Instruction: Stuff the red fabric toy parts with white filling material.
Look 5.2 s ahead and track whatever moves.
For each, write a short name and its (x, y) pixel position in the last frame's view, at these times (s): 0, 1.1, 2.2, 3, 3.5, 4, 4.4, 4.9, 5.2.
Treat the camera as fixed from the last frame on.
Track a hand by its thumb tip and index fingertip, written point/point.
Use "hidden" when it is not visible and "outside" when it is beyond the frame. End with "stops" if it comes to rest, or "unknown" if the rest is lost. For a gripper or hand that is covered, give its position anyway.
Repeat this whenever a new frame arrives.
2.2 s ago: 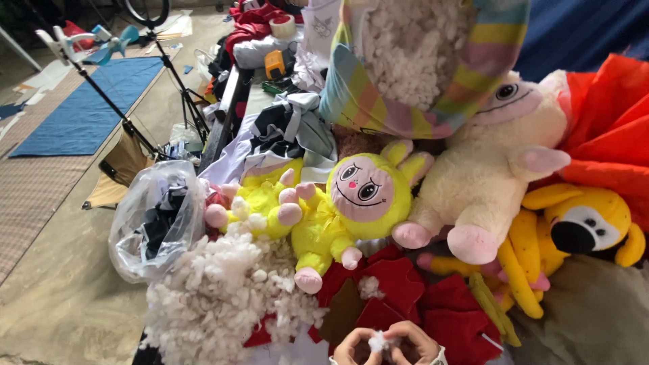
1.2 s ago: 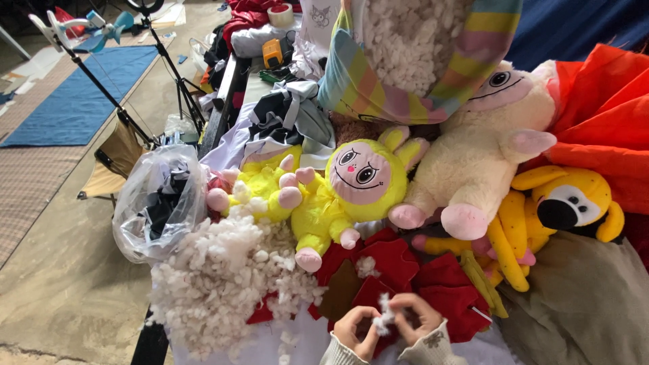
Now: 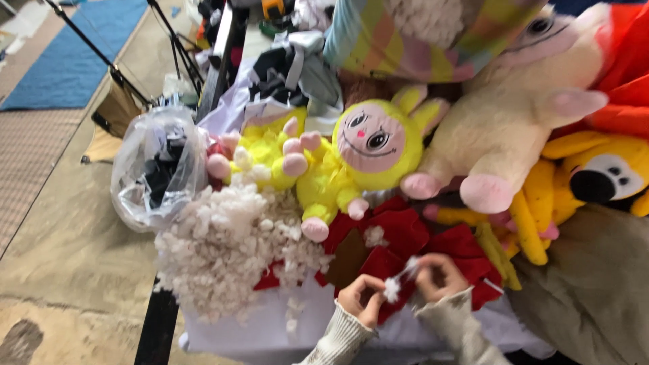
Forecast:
small tuft of white filling: (393, 288) (388, 282) (391, 279) (407, 282) (423, 269) (426, 277) (429, 284) (417, 289) (416, 289)
left hand: (383, 290)/(384, 290) (383, 286)/(387, 278) (383, 286)/(380, 270) (386, 288)/(386, 288) (389, 309)/(365, 256) (351, 276)/(358, 265) (362, 276)/(364, 263) (399, 290)/(382, 273) (397, 287)/(388, 276)
right hand: (423, 269)/(420, 264) (395, 289)/(396, 287) (396, 283)/(390, 270) (400, 285)/(397, 275) (427, 270)/(417, 259) (423, 275)/(410, 295) (408, 274)/(408, 278) (391, 282)/(391, 290) (390, 281)/(388, 288)

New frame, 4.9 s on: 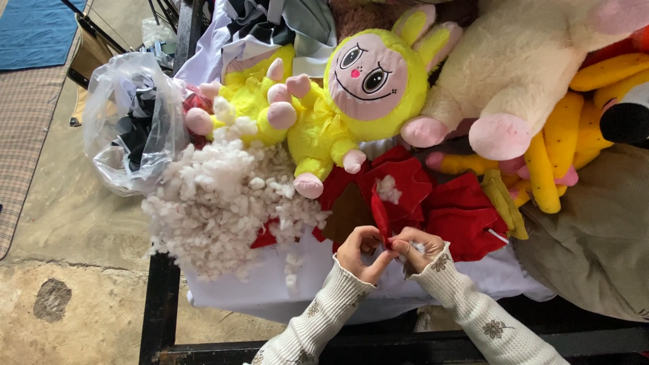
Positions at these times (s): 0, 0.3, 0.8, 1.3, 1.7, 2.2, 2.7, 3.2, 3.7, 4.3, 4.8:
small tuft of white filling: (417, 248) (416, 247) (401, 255) (381, 252) (401, 252) (399, 253) (413, 262) (419, 257) (396, 245) (404, 242) hidden
red fabric toy part: (381, 218) (387, 220) (384, 220) (388, 223) (374, 224) (372, 222) (381, 234) (384, 243) (356, 237) (362, 239) (364, 241)
left hand: (398, 250)/(380, 234) (396, 248)/(386, 236) (384, 242)/(382, 236) (385, 251)/(381, 237) (393, 251)/(396, 244) (388, 252)/(394, 243) (397, 264)/(411, 261) (368, 244)/(370, 240) (357, 236)/(362, 244) (364, 243)/(358, 237) (368, 247)/(363, 238)
right hand: (390, 242)/(389, 250) (389, 240)/(387, 248) (412, 257)/(408, 255) (393, 255)/(392, 250) (398, 245)/(406, 245) (393, 253)/(393, 240) (395, 259)/(396, 245) (390, 258)/(400, 243) (399, 253)/(392, 245) (403, 246)/(400, 246) (393, 265)/(377, 247)

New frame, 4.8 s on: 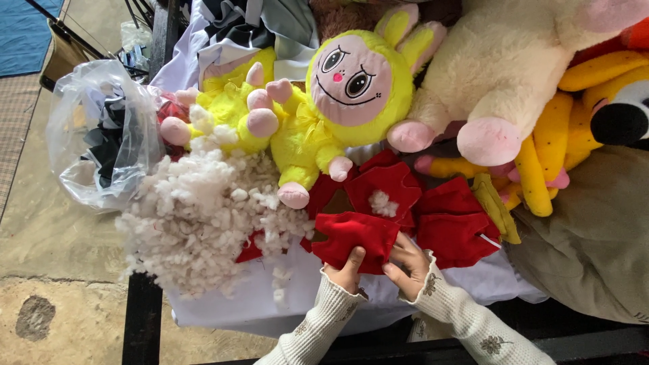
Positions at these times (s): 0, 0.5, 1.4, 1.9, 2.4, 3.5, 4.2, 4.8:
red fabric toy part: (355, 241) (355, 240) (362, 241) (351, 233) (334, 222) (344, 220) (334, 215) (334, 215)
small tuft of white filling: (382, 204) (382, 204) (382, 204) (382, 204) hidden (370, 240) (366, 242) (370, 246)
left hand: (360, 247)/(355, 238) (361, 246)/(357, 234) (374, 255)/(360, 244) (347, 248)/(352, 247) (341, 240)/(347, 235) (365, 244)/(361, 265) (371, 247)/(372, 244) (373, 246)/(375, 248)
right hand: (384, 264)/(367, 246) (374, 269)/(369, 249) (369, 271)/(372, 251) (374, 268)/(368, 258) (384, 223)/(375, 209) (381, 249)/(381, 247) (384, 247)/(376, 245) (388, 241)/(384, 237)

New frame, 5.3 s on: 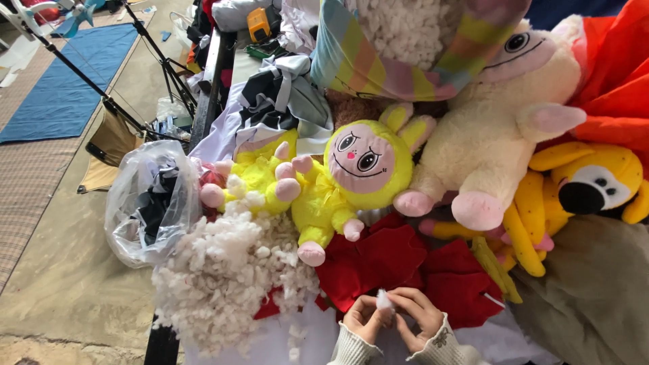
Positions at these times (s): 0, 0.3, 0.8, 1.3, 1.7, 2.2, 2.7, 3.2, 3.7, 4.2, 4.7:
small tuft of white filling: (384, 302) (385, 307) (395, 308) (405, 310) (384, 303) (401, 313) (388, 302) (395, 300) (392, 306) (399, 301) (392, 308)
left hand: (387, 307)/(383, 307) (386, 307)/(386, 308) (390, 311)/(393, 308) (399, 318)/(398, 314) (387, 304)/(391, 304) (397, 313)/(397, 310) (390, 302)/(389, 303) stops
right hand: (395, 314)/(387, 296) (399, 316)/(392, 307) (413, 298)/(409, 293) (421, 290)/(418, 281) (400, 311)/(392, 300) (430, 277)/(435, 272) (395, 305)/(391, 296) (432, 278)/(429, 271) (399, 309)/(395, 304) (416, 286)/(417, 283) (401, 307)/(398, 303)

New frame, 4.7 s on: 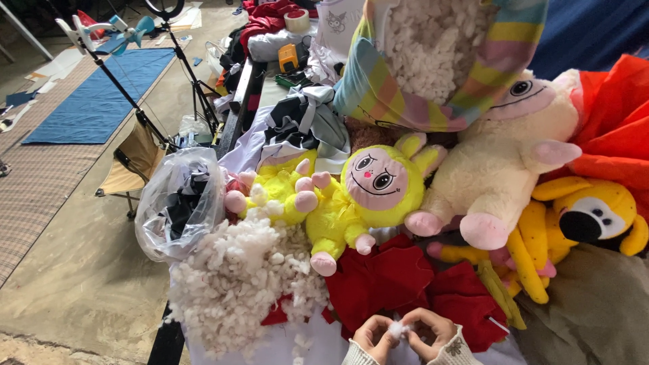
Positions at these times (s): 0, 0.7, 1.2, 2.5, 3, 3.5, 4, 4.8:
small tuft of white filling: (396, 331) (394, 332) (401, 325) (390, 331) (391, 328) (387, 329) (389, 319) (393, 328)
left hand: (397, 331)/(394, 326) (397, 328)/(393, 329) (390, 327)/(391, 326) (388, 332)/(390, 327) (391, 331)/(377, 330) (387, 330)/(387, 325) (389, 328)/(391, 321) (390, 329)/(387, 330)
right hand: (405, 331)/(403, 326) (403, 331)/(400, 326) (434, 310)/(429, 301) (410, 327)/(406, 317) (406, 329)/(400, 317) (417, 335)/(403, 317) (396, 336)/(398, 322) (408, 331)/(403, 331)

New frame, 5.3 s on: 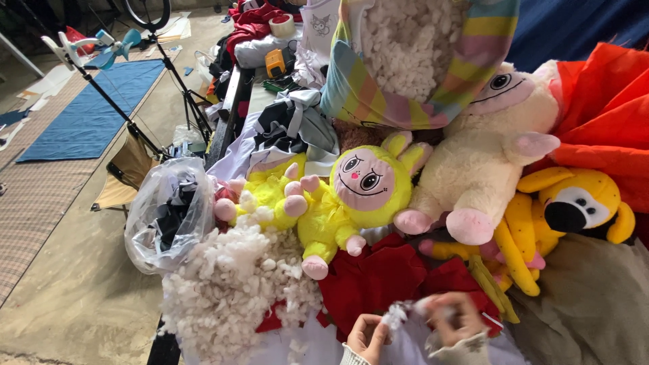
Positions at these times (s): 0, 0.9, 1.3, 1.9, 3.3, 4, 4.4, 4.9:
small tuft of white filling: (396, 315) (414, 315) (387, 329) (391, 323) (388, 324) (385, 320) (391, 327) (386, 328)
left hand: (384, 321)/(384, 324) (384, 322)/(384, 318) (386, 331)/(386, 319) (385, 332)/(389, 323) (388, 330)/(389, 327) (386, 327)/(385, 321) (392, 332)/(388, 329) (392, 333)/(389, 330)
right hand: (430, 307)/(438, 304) (423, 315)/(428, 285) (393, 333)/(382, 317) (395, 338)/(390, 319) (410, 320)/(402, 309) (425, 313)/(420, 307) (407, 327)/(403, 323) (401, 333)/(397, 328)

